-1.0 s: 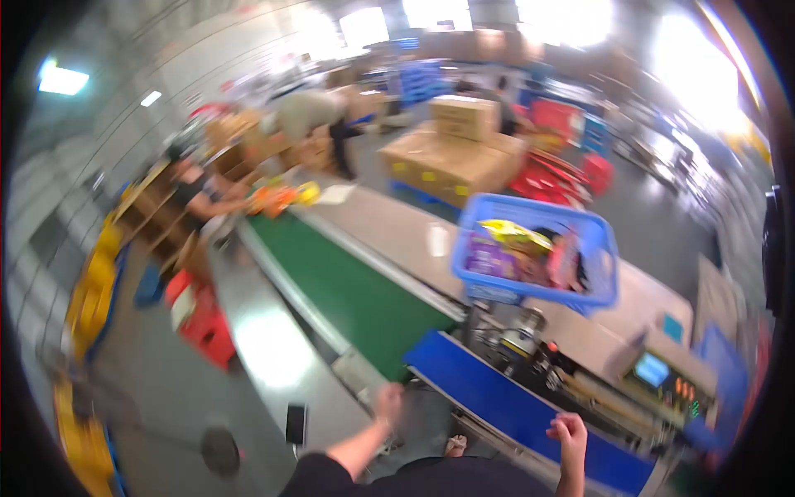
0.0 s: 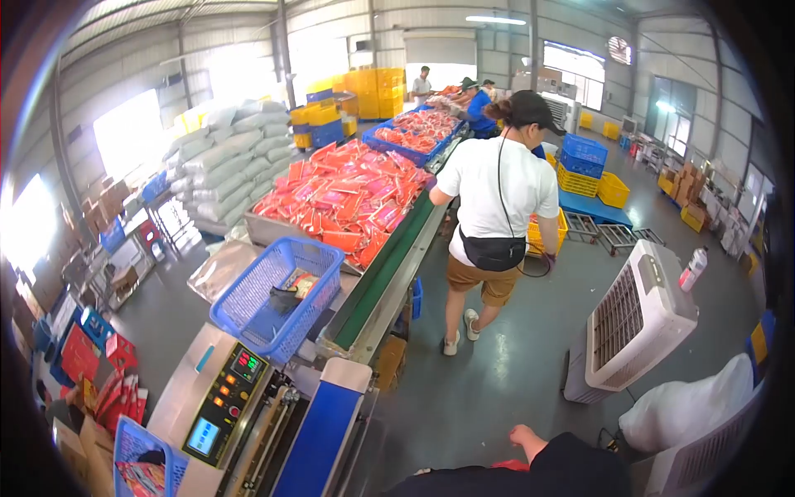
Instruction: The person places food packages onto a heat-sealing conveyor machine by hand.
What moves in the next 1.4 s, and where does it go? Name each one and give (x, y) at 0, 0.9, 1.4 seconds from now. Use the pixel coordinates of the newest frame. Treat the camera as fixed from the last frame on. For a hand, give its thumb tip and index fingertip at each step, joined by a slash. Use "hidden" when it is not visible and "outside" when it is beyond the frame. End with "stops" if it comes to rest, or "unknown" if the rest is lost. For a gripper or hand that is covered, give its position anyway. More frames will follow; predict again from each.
left hand: (389, 445)/(394, 444) (375, 381)/(381, 381) (304, 314)/(302, 319)
right hand: (509, 439)/(507, 439) (438, 362)/(437, 362) (329, 305)/(325, 299)

